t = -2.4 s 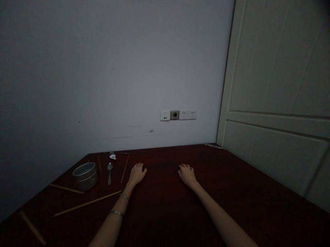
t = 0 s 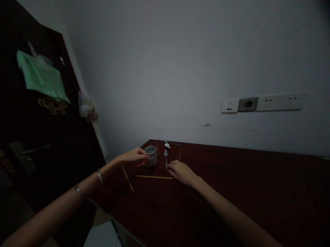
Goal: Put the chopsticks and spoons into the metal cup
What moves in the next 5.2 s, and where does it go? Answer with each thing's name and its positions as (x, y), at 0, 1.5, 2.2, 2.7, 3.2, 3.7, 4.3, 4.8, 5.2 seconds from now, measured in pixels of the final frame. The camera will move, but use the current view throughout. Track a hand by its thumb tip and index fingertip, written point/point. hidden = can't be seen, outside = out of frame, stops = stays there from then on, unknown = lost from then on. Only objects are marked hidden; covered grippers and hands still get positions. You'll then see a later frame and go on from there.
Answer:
wooden chopstick: (127, 178) (126, 184) (153, 144) (215, 163) (220, 170) (220, 174) (219, 175) (219, 179) (216, 180)
wooden chopstick: (156, 177) (154, 177) (187, 153) (222, 163) (226, 171) (225, 174) (224, 176) (222, 179) (220, 182)
left hand: (153, 157)/(147, 164) (126, 171)/(122, 173) (154, 131)/(150, 134) (214, 144)/(210, 150) (220, 153)/(216, 158) (220, 156)/(216, 161) (222, 158)/(218, 163) (222, 157)/(216, 163) (217, 161)/(212, 165)
right hand: (172, 169)/(168, 168) (155, 176)/(155, 178) (186, 150)/(185, 151) (220, 156)/(218, 157) (223, 163)/(221, 164) (222, 166)/(219, 167) (220, 168)/(218, 169) (219, 171)/(219, 172) (216, 173)/(217, 174)

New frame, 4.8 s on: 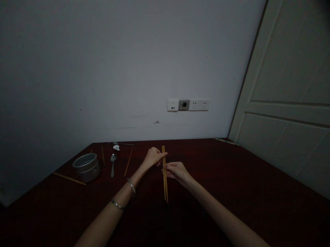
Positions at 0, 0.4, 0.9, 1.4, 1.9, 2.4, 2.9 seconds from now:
wooden chopstick: (164, 174) (162, 176) (160, 177) (157, 180) (155, 183) (155, 184) (155, 187)
wooden chopstick: (166, 174) (164, 177) (163, 178) (158, 181) (157, 183) (157, 185) (158, 187)
left hand: (167, 153)/(163, 159) (164, 157)/(160, 162) (162, 160)/(159, 164) (159, 163)/(156, 167) (156, 168)/(154, 170) stops

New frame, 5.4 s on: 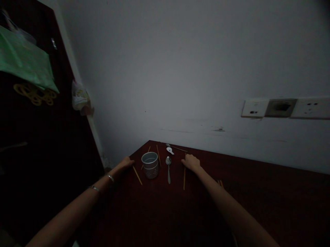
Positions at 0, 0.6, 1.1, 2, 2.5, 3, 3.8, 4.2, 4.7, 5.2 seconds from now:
wooden chopstick: (136, 173) (141, 145) (224, 174) (273, 212) (273, 213) (278, 218) (268, 215) (255, 212) (247, 210) (248, 219)
wooden chopstick: (185, 172) (211, 159) (278, 199) (297, 224) (295, 223) (296, 227) (281, 223) (266, 219) (255, 215) (257, 224)
left hand: (136, 164)/(133, 164) (141, 132)/(140, 137) (225, 146)/(213, 155) (271, 176)/(257, 183) (269, 176)/(256, 183) (271, 176)/(261, 184) (270, 180)/(259, 186) (261, 180)/(251, 186) (254, 181)/(243, 187) (239, 177)/(231, 183)
right hand: (183, 160)/(186, 160) (209, 143)/(211, 149) (262, 157)/(265, 169) (275, 179)/(269, 186) (275, 178)/(263, 184) (275, 178)/(267, 188) (268, 187)/(263, 189) (255, 184)/(255, 191) (247, 185)/(248, 191) (242, 195)/(250, 204)

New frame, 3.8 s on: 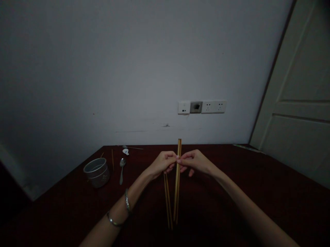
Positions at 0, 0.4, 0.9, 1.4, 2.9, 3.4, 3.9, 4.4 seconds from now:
wooden chopstick: (176, 180) (174, 181) (172, 181) (176, 188) (177, 195) (178, 195) (175, 195) (176, 195)
wooden chopstick: (178, 182) (177, 183) (174, 183) (179, 188) (179, 197) (181, 196) (178, 196) (178, 196)
left hand: (179, 156)/(176, 163) (178, 158)/(175, 164) (176, 161)/(171, 167) (171, 161)/(167, 167) (166, 177)/(163, 179) (167, 177)/(164, 179) (168, 176)/(166, 179) (170, 175)/(167, 178)
right hand: (177, 162)/(178, 164) (175, 163)/(177, 167) (173, 165)/(175, 169) (174, 173)/(177, 177) (172, 183)/(177, 184) stops

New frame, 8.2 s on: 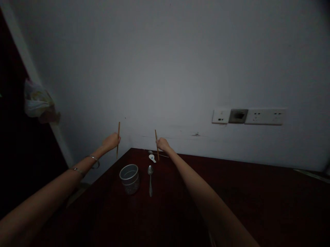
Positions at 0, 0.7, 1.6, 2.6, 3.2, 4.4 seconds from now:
wooden chopstick: (118, 141) (193, 137) (219, 183) (225, 189) (226, 194) (223, 205)
wooden chopstick: (157, 145) (238, 146) (239, 192) (240, 198) (240, 204) (237, 214)
left hand: (120, 137)/(118, 139) (191, 129)/(189, 135) (222, 173)/(219, 180) (226, 177)/(222, 182) (230, 183)/(224, 188) (225, 175)/(220, 177)
right hand: (159, 140)/(160, 143) (225, 135)/(222, 141) (229, 177)/(224, 179) (225, 181)/(223, 181) (225, 188)/(225, 190) (224, 197)/(222, 197)

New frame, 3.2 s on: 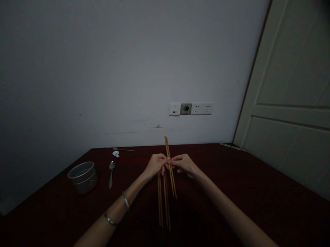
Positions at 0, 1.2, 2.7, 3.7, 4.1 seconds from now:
wooden chopstick: (170, 167) (166, 175) (172, 192) (171, 196) (171, 196)
wooden chopstick: (172, 168) (168, 175) (174, 193) (173, 196) (174, 196)
left hand: (171, 158)/(169, 163) (167, 152)/(166, 155) (167, 160)/(165, 165) (158, 158)/(157, 163) (158, 158)/(157, 163)
right hand: (167, 161)/(169, 164) (165, 168)/(166, 169) (168, 162)/(170, 159) (167, 172)/(168, 167) (168, 172)/(169, 166)

